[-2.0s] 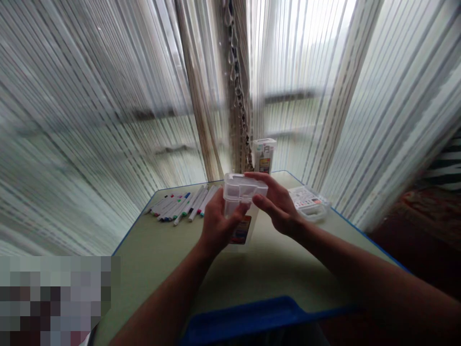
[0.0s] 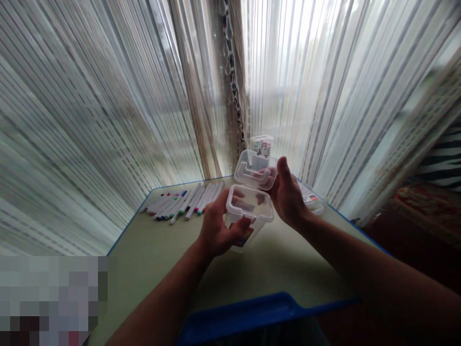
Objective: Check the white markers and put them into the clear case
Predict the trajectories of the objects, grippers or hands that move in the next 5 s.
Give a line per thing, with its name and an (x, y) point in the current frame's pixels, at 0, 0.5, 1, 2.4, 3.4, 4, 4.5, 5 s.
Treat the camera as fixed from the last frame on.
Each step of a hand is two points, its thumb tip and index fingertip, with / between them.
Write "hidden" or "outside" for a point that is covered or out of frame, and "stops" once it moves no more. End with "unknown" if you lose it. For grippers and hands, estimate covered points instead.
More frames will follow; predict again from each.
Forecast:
clear plastic case with hinged lid: (249, 205) (250, 204) (248, 204) (230, 179) (218, 184) (231, 204) (239, 217) (242, 225)
left hand: (253, 220)/(245, 201) (253, 229)/(244, 204) (252, 227)/(235, 196) (209, 186)/(209, 187) (198, 184)/(199, 179) (210, 192)/(216, 182) (222, 200)/(232, 190) (226, 205)/(236, 197)
right hand: (285, 159)/(253, 174) (282, 160)/(254, 182) (265, 169)/(248, 187) (260, 174)/(258, 181) (239, 198)/(240, 199) (245, 221)/(262, 232) (256, 252)/(247, 239) (263, 261)/(258, 246)

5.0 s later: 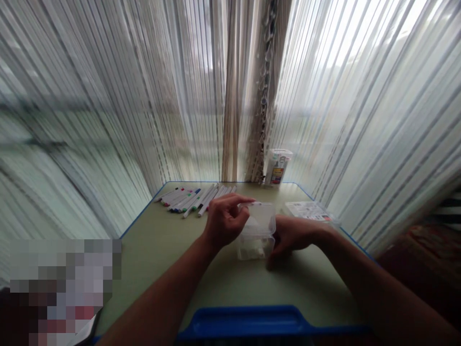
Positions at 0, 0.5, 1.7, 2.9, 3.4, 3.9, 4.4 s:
clear plastic case with hinged lid: (256, 231) (254, 224) (255, 225) (250, 206) (251, 212) (251, 219) (253, 227)
left hand: (245, 208)/(255, 203) (242, 203)/(248, 196) (243, 202)/(249, 197) (233, 197)/(236, 187) (239, 204)/(245, 194) (238, 205)/(245, 197) (243, 213)/(253, 205)
right hand: (274, 270)/(268, 254) (270, 259)/(266, 245) (272, 261)/(261, 246) (265, 234)/(256, 217) (260, 244)/(254, 227) (263, 252)/(260, 236) (269, 259)/(266, 245)

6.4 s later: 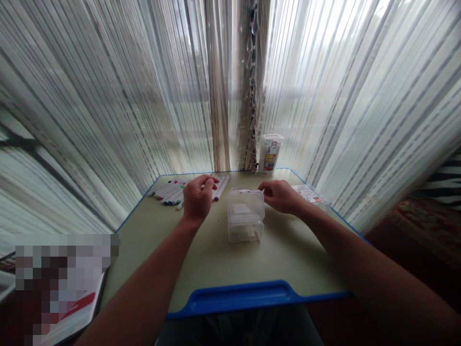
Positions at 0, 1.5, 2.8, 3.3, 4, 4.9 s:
white marker: hidden (219, 187) (222, 177) (246, 175) (243, 173) (251, 181)
left hand: (212, 180)/(219, 183) (219, 197)/(220, 195) (214, 183)/(213, 178) (228, 181)/(228, 177) (224, 173)/(225, 173) (238, 183)/(234, 181)
right hand: (261, 196)/(258, 196) (259, 202)/(261, 207) (260, 196)/(260, 201) (272, 161)/(266, 169) (266, 166)/(263, 169) (266, 182)/(268, 184)

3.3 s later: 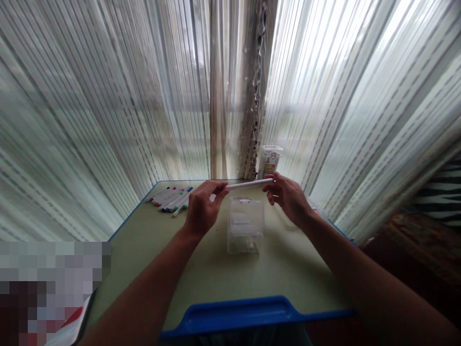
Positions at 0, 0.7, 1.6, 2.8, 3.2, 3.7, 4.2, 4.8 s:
white marker: (246, 185) (244, 182) (251, 191) stops
left hand: (229, 190)/(229, 186) (225, 182)/(226, 182) (239, 192)/(235, 191) (239, 193)/(234, 193) (237, 195)/(234, 191) (239, 196)/(234, 194) (234, 190)/(232, 194) (233, 191)/(233, 191)
right hand: (273, 172)/(266, 179) (267, 177)/(264, 180) (266, 192)/(269, 194) (266, 193)/(264, 193) (265, 197)/(264, 192) (263, 198)/(264, 193) (267, 193)/(264, 192) (270, 189)/(265, 189)

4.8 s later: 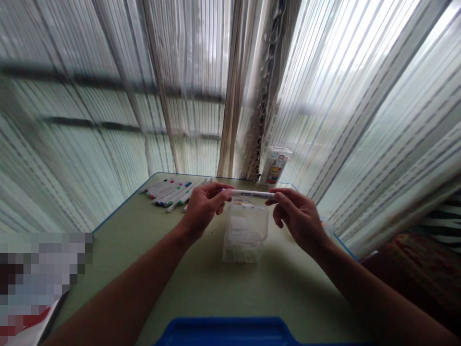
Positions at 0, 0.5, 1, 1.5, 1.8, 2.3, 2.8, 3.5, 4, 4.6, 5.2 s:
left hand: (235, 191)/(235, 191) (233, 188)/(235, 192) (237, 191)/(236, 192) (229, 184)/(235, 187) (228, 184)/(234, 186) (239, 195)/(235, 191) (236, 188)/(235, 187) (226, 185)/(231, 182) (233, 188)/(231, 187) (242, 198)/(236, 193) (237, 194)/(235, 193)
right hand: (276, 194)/(270, 193) (279, 192)/(271, 194) (278, 193)/(272, 192) (284, 189)/(274, 189) (283, 188)/(275, 191) (275, 195)/(274, 195) (279, 192)/(274, 189) (286, 187)/(276, 188) (280, 192)/(276, 191) (270, 201)/(272, 195) (273, 198)/(270, 197)

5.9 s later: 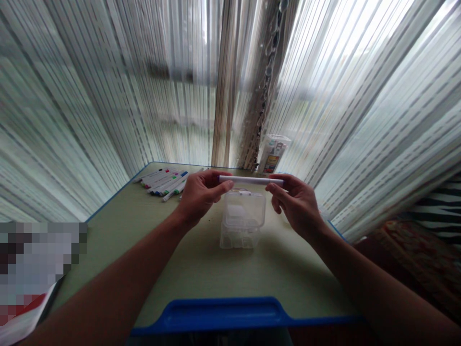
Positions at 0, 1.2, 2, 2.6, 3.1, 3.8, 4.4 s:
left hand: (235, 184)/(233, 178) (235, 185)/(233, 178) (237, 188)/(232, 183) (236, 181)/(232, 179) (231, 176)/(233, 174) (222, 175)/(231, 173) (223, 174)/(228, 172)
right hand: (269, 186)/(270, 180) (269, 187)/(271, 182) (267, 188)/(268, 187) (269, 186)/(269, 182) (276, 179)/(271, 179) (281, 174)/(271, 176) (281, 179)/(273, 173)

